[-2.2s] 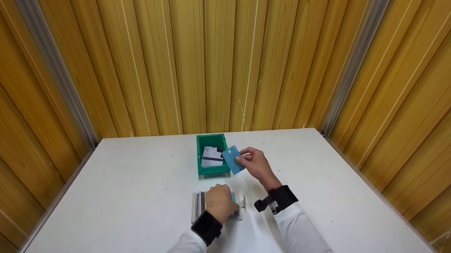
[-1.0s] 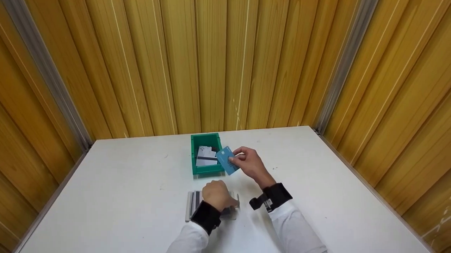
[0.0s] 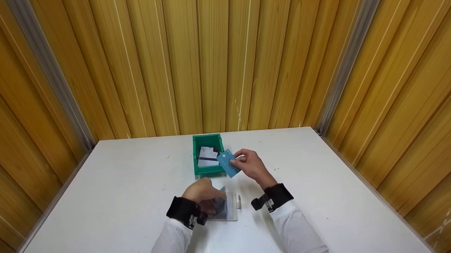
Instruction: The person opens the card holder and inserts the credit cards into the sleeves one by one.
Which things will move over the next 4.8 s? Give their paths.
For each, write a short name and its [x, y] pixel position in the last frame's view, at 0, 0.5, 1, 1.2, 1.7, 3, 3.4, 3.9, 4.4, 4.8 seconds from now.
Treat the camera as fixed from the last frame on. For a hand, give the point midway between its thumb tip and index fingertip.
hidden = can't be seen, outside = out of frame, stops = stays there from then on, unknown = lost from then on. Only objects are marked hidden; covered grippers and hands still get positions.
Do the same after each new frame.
blue credit card: [229, 163] [228, 166] [229, 168] [228, 171] [223, 190] [216, 198] [215, 199] [206, 199] stops
left hand: [226, 201] [221, 200] [209, 196] [205, 197] stops
right hand: [236, 161] [235, 164] [235, 167] [234, 168] [229, 188] [223, 196] [225, 198] [217, 201] stops

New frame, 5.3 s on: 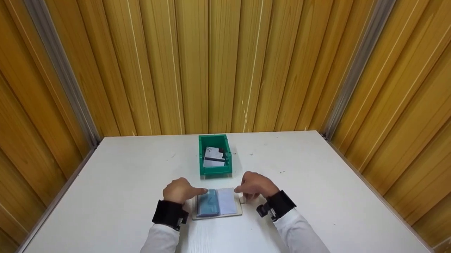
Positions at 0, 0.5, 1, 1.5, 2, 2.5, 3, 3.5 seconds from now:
left hand: [201, 195] [203, 200] [207, 193] [227, 199] [211, 195] [211, 198] stops
right hand: [243, 196] [245, 202] [233, 205] [233, 205] [233, 203] [225, 201] [222, 202] [221, 202]

